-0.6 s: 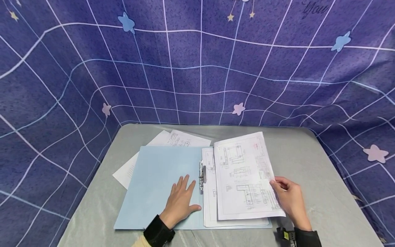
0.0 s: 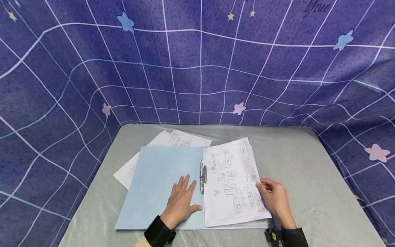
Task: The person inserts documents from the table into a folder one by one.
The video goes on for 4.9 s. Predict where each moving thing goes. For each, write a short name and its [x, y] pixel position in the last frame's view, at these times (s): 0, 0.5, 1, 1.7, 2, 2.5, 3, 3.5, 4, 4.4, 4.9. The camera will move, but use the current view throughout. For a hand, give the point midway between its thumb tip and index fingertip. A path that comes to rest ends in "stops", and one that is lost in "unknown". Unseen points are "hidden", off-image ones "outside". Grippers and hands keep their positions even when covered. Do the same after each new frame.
white sheet with printed text: [130, 169] [130, 169] [130, 169] [130, 169] [130, 169] [130, 169] [130, 169] [130, 169] [130, 169] [130, 169] [142, 163]
right hand: [254, 183] [253, 184] [253, 184] [236, 188] [226, 196] [226, 196] unknown

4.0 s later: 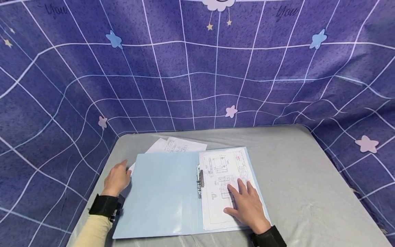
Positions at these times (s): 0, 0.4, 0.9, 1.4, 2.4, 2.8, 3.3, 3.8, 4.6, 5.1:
white sheet with printed text: [132, 168] [132, 168] [133, 169] [131, 168] [130, 168] [129, 167] [122, 158] [115, 142] [164, 148] [196, 160]
left hand: [124, 165] [124, 168] [125, 172] [125, 175] [124, 177] [117, 172] [89, 158] [76, 145] [135, 161] [164, 173]

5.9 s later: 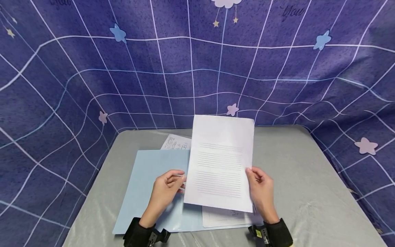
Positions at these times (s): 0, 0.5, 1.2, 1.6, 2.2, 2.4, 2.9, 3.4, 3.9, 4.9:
white sheet with printed text: [221, 162] [250, 162] [256, 172] [250, 174] [230, 179] [228, 180] [228, 181] [228, 183] stops
left hand: [181, 176] [192, 197] unknown
right hand: [242, 169] [270, 170] [278, 176] [274, 176] [250, 177] [248, 177] [247, 178] [250, 179] [249, 177] [226, 194]

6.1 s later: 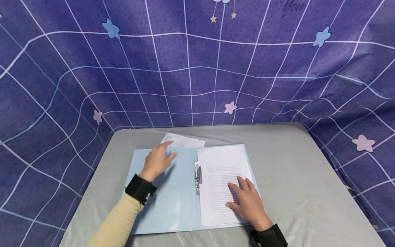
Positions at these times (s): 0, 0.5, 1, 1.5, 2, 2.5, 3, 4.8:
white sheet with technical drawings: [182, 142] [182, 142] [183, 144] [183, 144] [181, 143] [178, 142] [165, 137] [215, 157]
left hand: [171, 147] [165, 141] [166, 145] [162, 141] [158, 143] [158, 139] [154, 121] [183, 128]

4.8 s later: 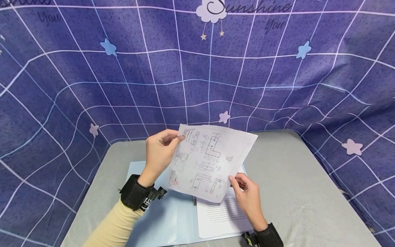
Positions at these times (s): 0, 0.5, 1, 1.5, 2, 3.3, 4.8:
white sheet with technical drawings: [209, 163] [209, 165] [229, 172] [240, 180] [242, 184] [223, 192] [222, 191]
left hand: [178, 137] [179, 140] [183, 167] [185, 198] [186, 206] stops

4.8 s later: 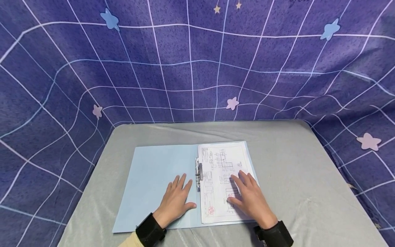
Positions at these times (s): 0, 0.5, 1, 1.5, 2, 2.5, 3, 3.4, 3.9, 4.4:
metal folder clip lever: [197, 166] [197, 166] [197, 166] [197, 166] [197, 165] [198, 166] [198, 175] [198, 183] stops
left hand: [190, 193] [190, 193] [190, 191] [193, 165] stops

